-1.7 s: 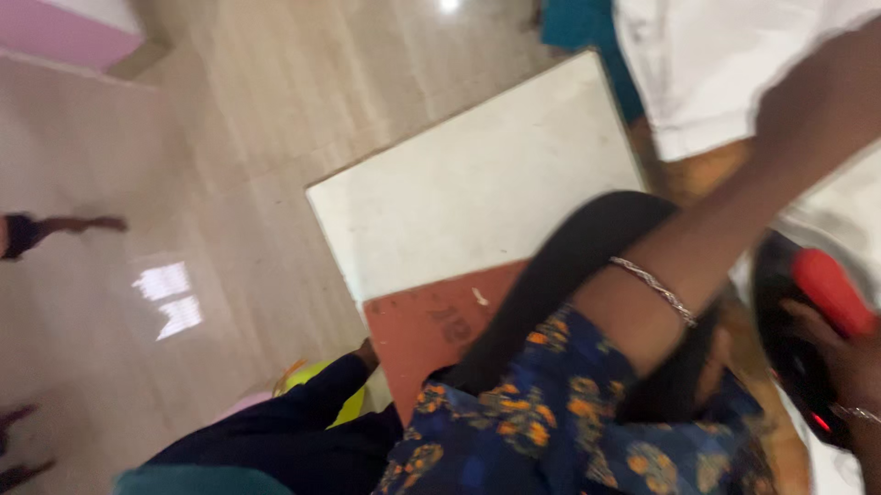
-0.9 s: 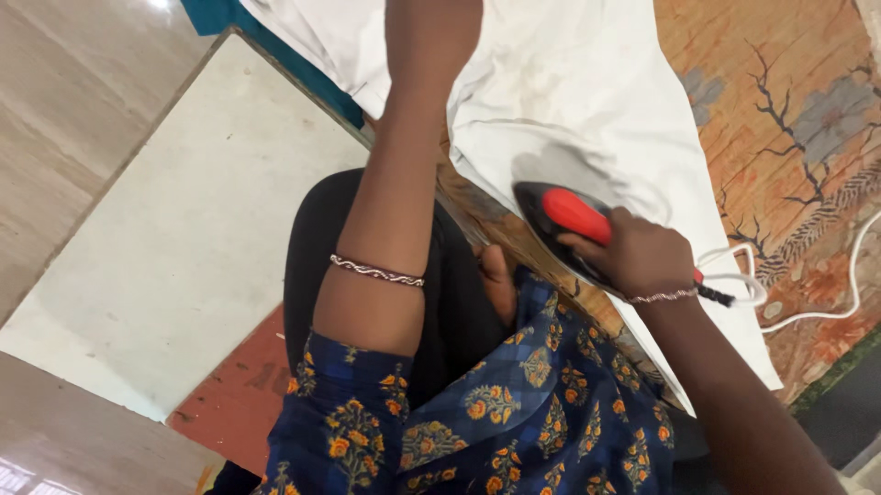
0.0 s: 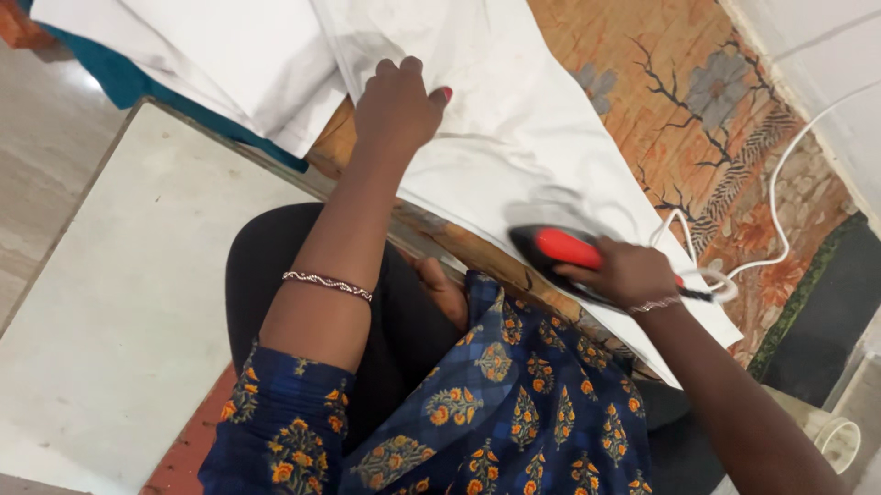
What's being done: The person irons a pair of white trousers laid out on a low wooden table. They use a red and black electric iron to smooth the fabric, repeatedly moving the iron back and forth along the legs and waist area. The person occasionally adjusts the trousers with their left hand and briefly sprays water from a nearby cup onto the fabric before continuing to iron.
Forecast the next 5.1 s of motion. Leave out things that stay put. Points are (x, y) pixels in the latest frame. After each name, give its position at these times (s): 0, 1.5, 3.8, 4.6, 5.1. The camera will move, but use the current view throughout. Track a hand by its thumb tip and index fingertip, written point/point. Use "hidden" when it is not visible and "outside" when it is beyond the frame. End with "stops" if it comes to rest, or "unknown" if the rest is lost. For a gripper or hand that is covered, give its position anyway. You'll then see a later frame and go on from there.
red and black electric iron: (585, 261) (556, 176) (555, 165) (667, 254) (614, 172)
white trousers: (502, 124) (500, 85) hidden (502, 112) (502, 112)
left hand: (445, 90)/(410, 68) outside unknown
right hand: (561, 276)/(593, 246) (524, 182)/(576, 178) (524, 174)/(577, 169) (648, 230)/(688, 250) (592, 158)/(628, 170)

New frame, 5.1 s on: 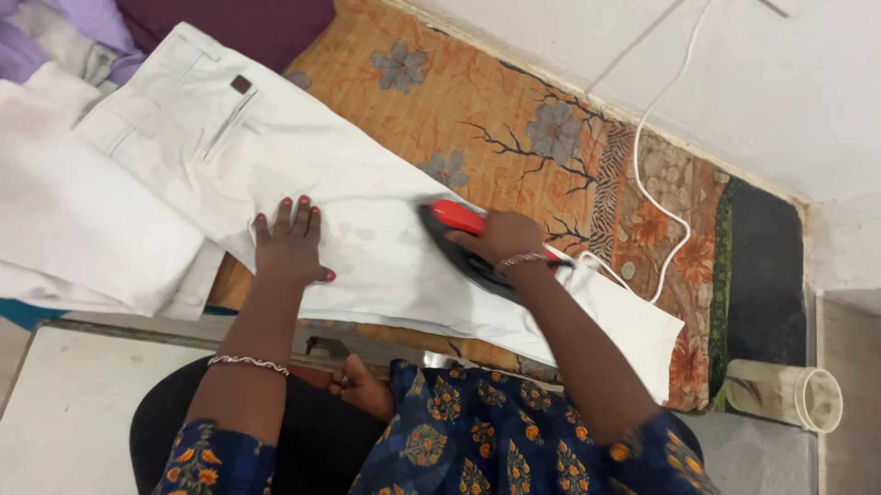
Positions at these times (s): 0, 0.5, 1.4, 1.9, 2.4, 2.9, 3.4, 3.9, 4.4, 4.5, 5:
red and black electric iron: (478, 243) (478, 294) (578, 353) (559, 313) (604, 332) (641, 347) (639, 325) (614, 321) (565, 261) (530, 233) (413, 178)
left hand: (333, 278)/(314, 208) (336, 268)/(314, 222) (385, 271)/(367, 229) (388, 299)/(363, 229) (384, 308)/(358, 233) (451, 288)/(417, 242) (535, 322)/(526, 279) (494, 290)/(460, 248) (416, 283)/(368, 262) (417, 283)/(369, 262) (427, 284)/(382, 266)
right hand: (451, 242)/(492, 236) (464, 320)/(477, 280) (562, 371)/(588, 348) (533, 303)/(575, 303) (581, 315)/(618, 317) (628, 337)/(660, 346) (624, 327)/(661, 329) (592, 314)/(625, 309) (540, 262)/(576, 249) (505, 237)/(543, 224) (384, 183)/(425, 165)

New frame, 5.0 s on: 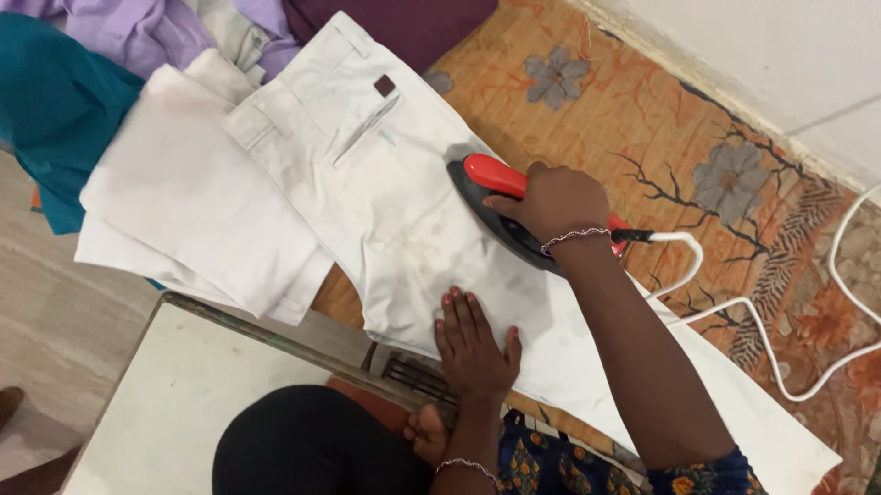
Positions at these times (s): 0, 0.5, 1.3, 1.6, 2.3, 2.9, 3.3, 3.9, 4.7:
red and black electric iron: (522, 206) (587, 275) (514, 216) (601, 294) (551, 231) (728, 408) (671, 367) (541, 291) (561, 306)
white trousers: (482, 268) (482, 268) (482, 268) (482, 268) (482, 268) (482, 268) (482, 268) (499, 295) (494, 270)
left hand: (510, 324)/(464, 293) (511, 327)/(466, 294) (508, 332)/(463, 300) (508, 331)/(464, 298) (494, 331)/(468, 298) (496, 331)/(469, 298) (501, 328)/(473, 291) (479, 307)/(481, 289) (326, 228)/(359, 214)
right hand: (487, 207)/(539, 192) (556, 270)/(598, 252) (485, 217)/(532, 202) (571, 295)/(618, 277) (521, 236)/(572, 219) (702, 416)/(737, 390) (652, 375)/(697, 362) (505, 297)/(555, 276) (526, 305)/(583, 299)

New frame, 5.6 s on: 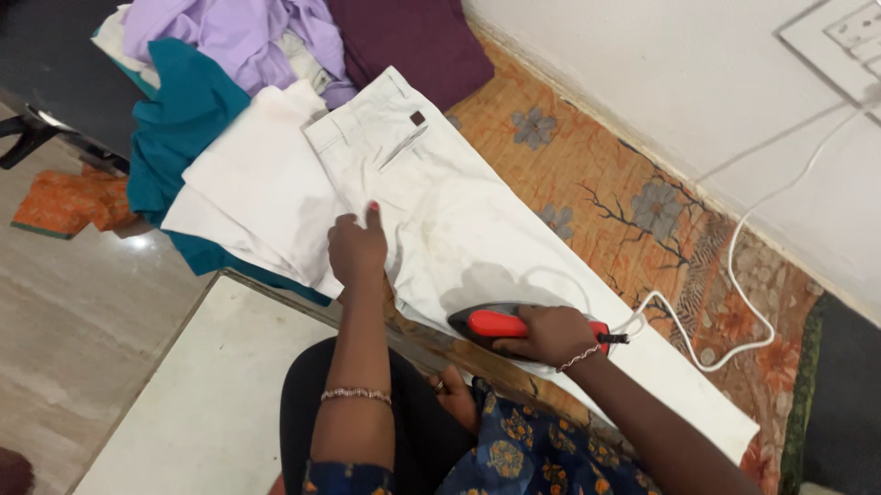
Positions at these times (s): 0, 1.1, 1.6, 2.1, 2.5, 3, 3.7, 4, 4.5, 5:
red and black electric iron: (516, 330) (476, 263) (460, 275) (456, 266) (505, 311) (456, 253) (524, 328) (516, 333) (492, 330) (630, 401)
white trousers: (482, 261) (462, 237) (464, 238) (463, 238) (462, 245) (460, 243) (469, 252) (466, 260) (470, 261) (473, 267)
left hand: (372, 209)/(357, 223) (321, 208)/(331, 204) (346, 203)/(333, 205) (357, 222)/(340, 227) (355, 220)/(338, 223) (355, 211)/(337, 228) (352, 214)/(337, 224) (356, 220)/(336, 226) stops
right hand: (495, 348)/(520, 321) (455, 270)/(494, 257) (439, 287)/(465, 261) (440, 282)/(476, 262) (485, 331)/(508, 302) (435, 260)/(472, 245) (505, 346)/(526, 320) (499, 351)/(528, 326) (476, 355)/(503, 331) (611, 416)/(632, 392)

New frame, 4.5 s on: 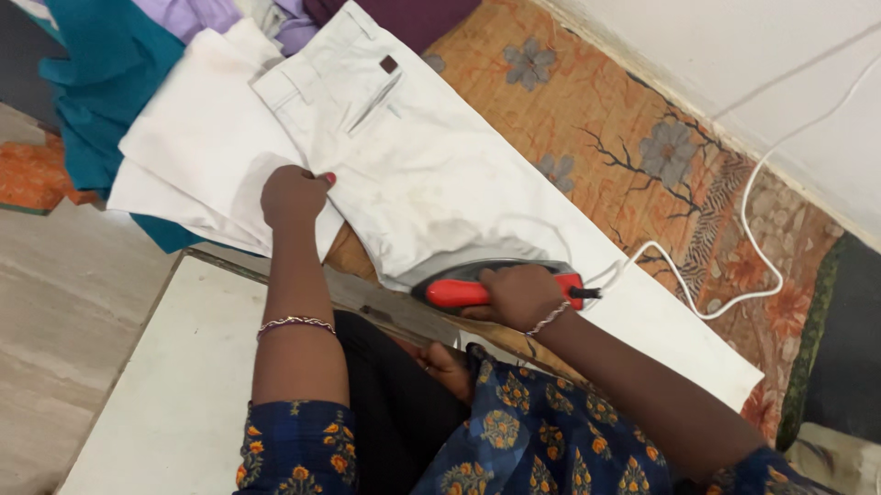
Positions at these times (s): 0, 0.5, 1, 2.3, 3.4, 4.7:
red and black electric iron: (485, 290) (631, 358) (597, 314) (488, 208) (567, 316) (619, 278)
white trousers: (461, 213) (459, 218) (456, 220) (461, 223) (470, 230) (470, 230)
left hand: (332, 178)/(312, 186) (325, 175)/(306, 185) (313, 172)/(301, 179) (337, 155)/(281, 149) (427, 179)/(390, 142) (466, 233)/(449, 198)
right hand: (467, 318)/(496, 291) (611, 374)/(634, 348) (579, 319)/(613, 304) (459, 217)/(502, 208) (540, 329)/(569, 308) (598, 275)/(635, 270)

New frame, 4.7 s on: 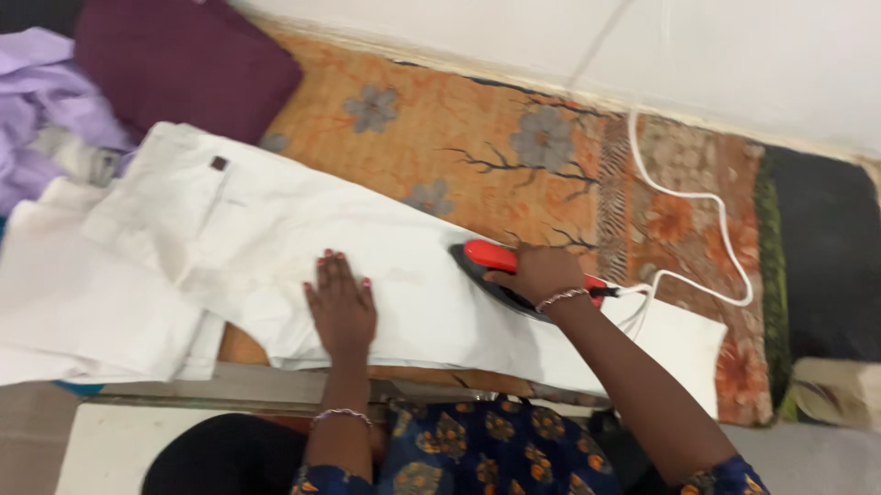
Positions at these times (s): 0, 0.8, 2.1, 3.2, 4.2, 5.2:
red and black electric iron: (512, 274) (343, 187) (255, 161) (205, 201) (229, 234) (542, 339)
left hand: (361, 280)/(334, 254) (368, 266)/(323, 252) (370, 260)/(328, 244) (384, 268)/(362, 243) (374, 277)/(352, 252) (314, 305)/(285, 276)
right hand: (487, 278)/(528, 260) (321, 197)/(364, 173) (230, 173)/(278, 145) (205, 227)/(222, 180) (232, 263)/(242, 219) (520, 359)/(539, 320)

